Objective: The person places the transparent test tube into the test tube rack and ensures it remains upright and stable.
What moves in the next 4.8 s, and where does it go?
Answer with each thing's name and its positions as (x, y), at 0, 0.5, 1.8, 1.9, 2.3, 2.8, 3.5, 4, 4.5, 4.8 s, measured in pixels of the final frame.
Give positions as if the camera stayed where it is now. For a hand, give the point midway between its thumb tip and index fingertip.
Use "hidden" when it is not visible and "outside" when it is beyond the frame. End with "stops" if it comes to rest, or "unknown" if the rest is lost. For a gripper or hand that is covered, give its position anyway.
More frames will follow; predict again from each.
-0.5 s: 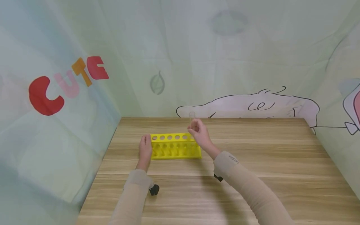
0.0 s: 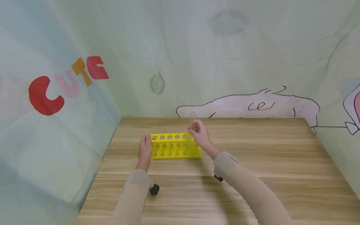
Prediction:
right hand: (183, 127) (183, 128) (183, 130) (183, 131) (183, 131) (183, 131) (184, 131) (189, 131) (195, 131) (198, 132)

